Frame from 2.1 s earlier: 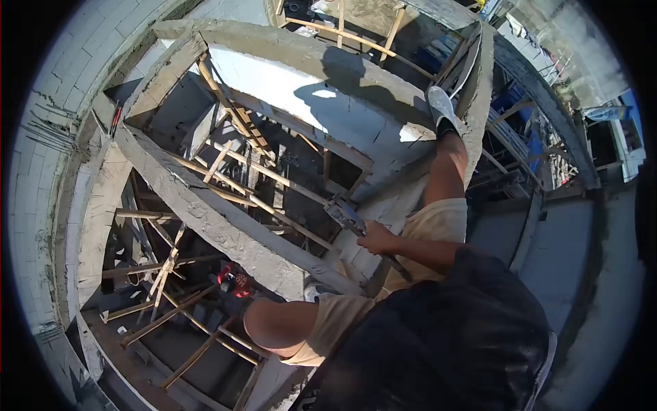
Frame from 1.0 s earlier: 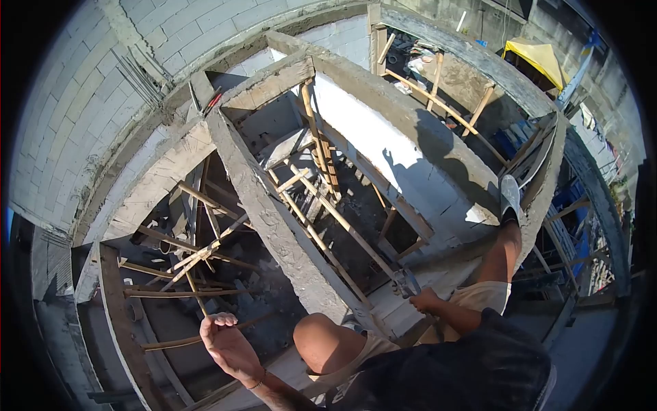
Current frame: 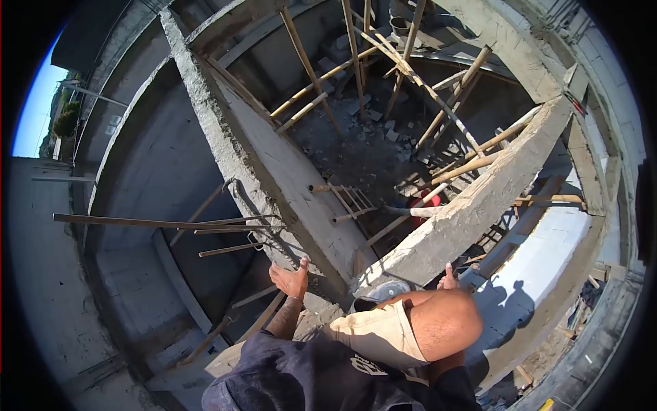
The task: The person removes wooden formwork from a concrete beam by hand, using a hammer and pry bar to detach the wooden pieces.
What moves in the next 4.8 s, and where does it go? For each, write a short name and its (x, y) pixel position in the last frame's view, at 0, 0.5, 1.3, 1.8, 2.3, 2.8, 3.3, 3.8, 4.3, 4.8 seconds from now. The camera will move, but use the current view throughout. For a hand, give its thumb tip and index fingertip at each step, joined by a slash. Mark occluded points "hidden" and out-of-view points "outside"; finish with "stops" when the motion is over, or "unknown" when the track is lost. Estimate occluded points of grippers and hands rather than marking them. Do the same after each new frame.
short blue hooked pry bar: hidden hidden (461, 268) (458, 265) (459, 267) (464, 277) (463, 284) (465, 277) (465, 278) (461, 292)
left hand: (307, 260)/(273, 261) (305, 251)/(266, 255) (303, 246)/(268, 254) (303, 248)/(266, 256) (303, 245)/(267, 254) (352, 270)/(346, 268) (358, 285)/(358, 287) (327, 250)/(321, 249) (358, 284)/(356, 282) (352, 287)/(352, 287)
right hand: (449, 264)/(450, 282) (445, 265)/(443, 277) (441, 261)/(441, 277) (441, 263)/(441, 277) (444, 262)/(443, 270) (449, 276)/(450, 287) (446, 288)/(447, 294) (449, 276)/(449, 286) (449, 280)/(449, 290) (447, 291)/(446, 298)

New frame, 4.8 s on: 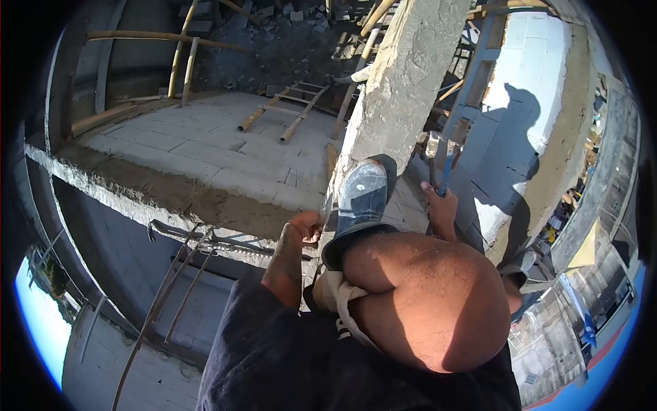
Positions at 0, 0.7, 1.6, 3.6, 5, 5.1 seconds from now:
claw hammer: (432, 175) (441, 185) (462, 107) (432, 59) stops
short blue hooked pry bar: (447, 177) (452, 188) (489, 156) (472, 214) (294, 169) (297, 164)
left hand: (322, 221)/(321, 223) (317, 205)/(310, 214) (483, 90)/(467, 94) unknown
right hand: (427, 183)/(431, 190) (442, 194)/(441, 199) (476, 161)/(472, 155) (469, 215)/(464, 211) (392, 158)/(419, 148) (393, 156)/(419, 146)

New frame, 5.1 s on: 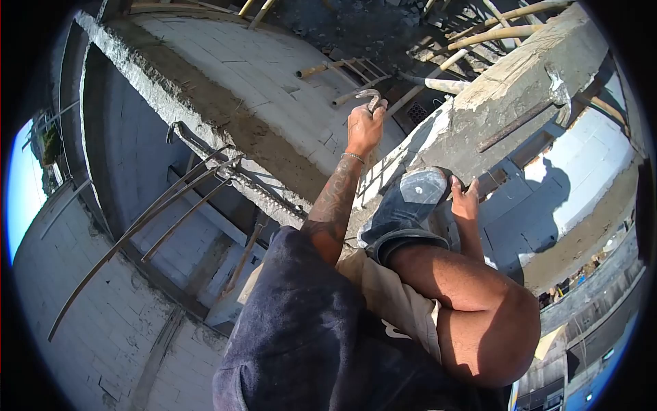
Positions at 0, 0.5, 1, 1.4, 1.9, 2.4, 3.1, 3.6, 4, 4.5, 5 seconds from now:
short blue hooked pry bar: (365, 136) (384, 151) (293, 164) (374, 148) (380, 158) (373, 152) (348, 150) (368, 183) (342, 132) (329, 147) (385, 141)
left hand: (383, 107)/(378, 113) (399, 146)/(400, 133) (284, 135)/(288, 151) (395, 136)/(389, 137) (404, 148)/(393, 152) (389, 142)/(387, 137) (357, 117)/(352, 129) (381, 168)/(374, 168) (344, 96)/(339, 111) (335, 115)/(333, 144) (364, 120)/(384, 121)
right hand: (453, 176)/(475, 179) (454, 177)/(471, 176) (453, 178)/(471, 177) (453, 178)/(470, 176) (455, 177)/(471, 173) (453, 178)/(474, 177) (456, 178)/(467, 177) (454, 179)/(469, 175) (455, 179)/(468, 175) (452, 177)/(479, 178) (421, 168)/(430, 154)

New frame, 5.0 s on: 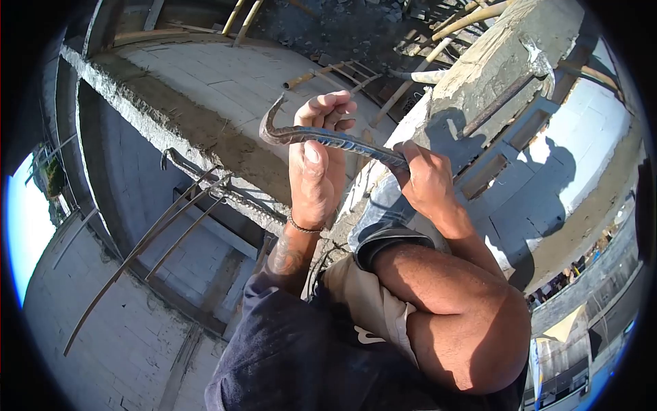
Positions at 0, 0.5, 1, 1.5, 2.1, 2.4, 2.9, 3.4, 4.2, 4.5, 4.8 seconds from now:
claw hammer: (508, 94) (508, 94) (508, 94) (508, 94) (508, 94) (508, 94) (508, 94) (508, 94) (521, 98) (531, 129) (530, 191)
short blue hooked pry bar: (351, 145) (435, 140) (431, 131) (464, 152) (497, 191) (504, 207) (476, 218) (456, 235) (506, 182) (527, 172) (535, 182)
left hand: (308, 130)/(335, 127) (334, 188)/(328, 203) (317, 132)/(306, 132) (367, 196)/(368, 179) (357, 206)/(359, 190) (372, 184)/(376, 161) (494, 237)/(492, 233) (459, 261)/(467, 257) (517, 176)/(482, 184) (544, 170)/(510, 171) (556, 180)/(526, 177)
right hand: (391, 166)/(400, 150) (443, 162)/(454, 161) (439, 156)/(452, 152) (455, 173)/(463, 178) (480, 211)/(477, 220) (489, 218)/(481, 223) (459, 211)/(471, 210) (466, 209)/(456, 199) (494, 102)/(506, 106) (521, 135)/(517, 136) (507, 206)/(505, 208)

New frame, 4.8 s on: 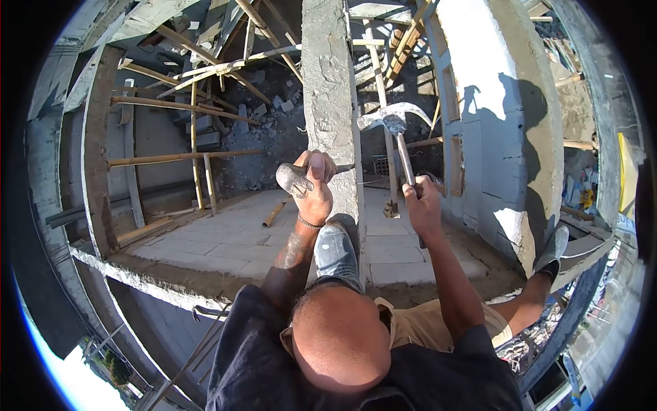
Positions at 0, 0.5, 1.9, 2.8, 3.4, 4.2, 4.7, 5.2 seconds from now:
claw hammer: (404, 157) (425, 162) (429, 166) (454, 142) (412, 167) (394, 165) (387, 110) (330, 72)
short blue hooked pry bar: (318, 175) (320, 169) hidden (348, 154) (342, 157) (335, 161) (342, 161) (353, 221)
right hand: (405, 186)/(409, 189) (421, 196)/(427, 198) (421, 196)/(424, 201) (454, 182)/(450, 182) (443, 202)/(454, 196) (417, 196)/(434, 196) (401, 143)/(409, 142) (332, 83)/(340, 80)

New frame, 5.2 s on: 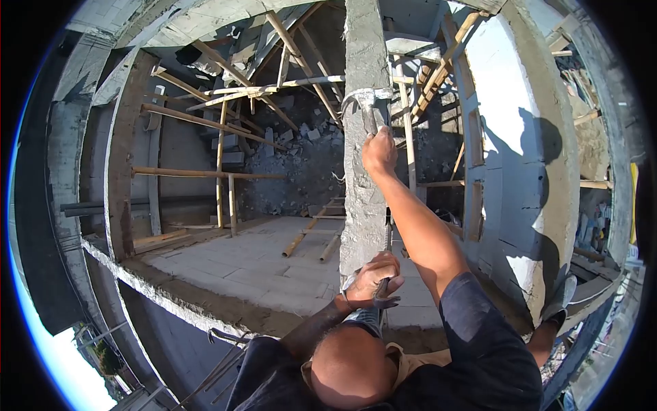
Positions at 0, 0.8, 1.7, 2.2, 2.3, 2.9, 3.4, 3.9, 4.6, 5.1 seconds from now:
claw hammer: (372, 125) (574, 248) (517, 352) hidden hidden hidden hidden hidden hidden hidden
short blue hooked pry bar: (384, 277) (369, 244) (375, 229) (414, 241) (424, 235) (395, 289) (422, 321) (396, 321) (398, 290) (414, 289)
long cement-stained formwork board: (390, 175) (390, 175) (390, 175) (390, 175) (390, 175) (390, 184) (391, 198) (389, 197) (393, 207) (397, 217)
left hand: (403, 278)/(389, 280) (365, 244)/(361, 255) (373, 219)/(363, 234) (428, 240)/(420, 246) (434, 241)/(432, 241) (385, 300)/(402, 288) (380, 270)/(382, 274) (391, 239)/(391, 237) (382, 240)/(396, 239) (409, 252)/(403, 256)
right hand: (372, 136)/(380, 133) (570, 260)/(571, 264) (512, 346)/(510, 353) (583, 290)/(584, 285) (549, 252)/(549, 246) (394, 266)/(388, 271) (424, 323)/(414, 328) (397, 322)/(387, 327) (393, 275)/(391, 282) (403, 282)/(401, 288)

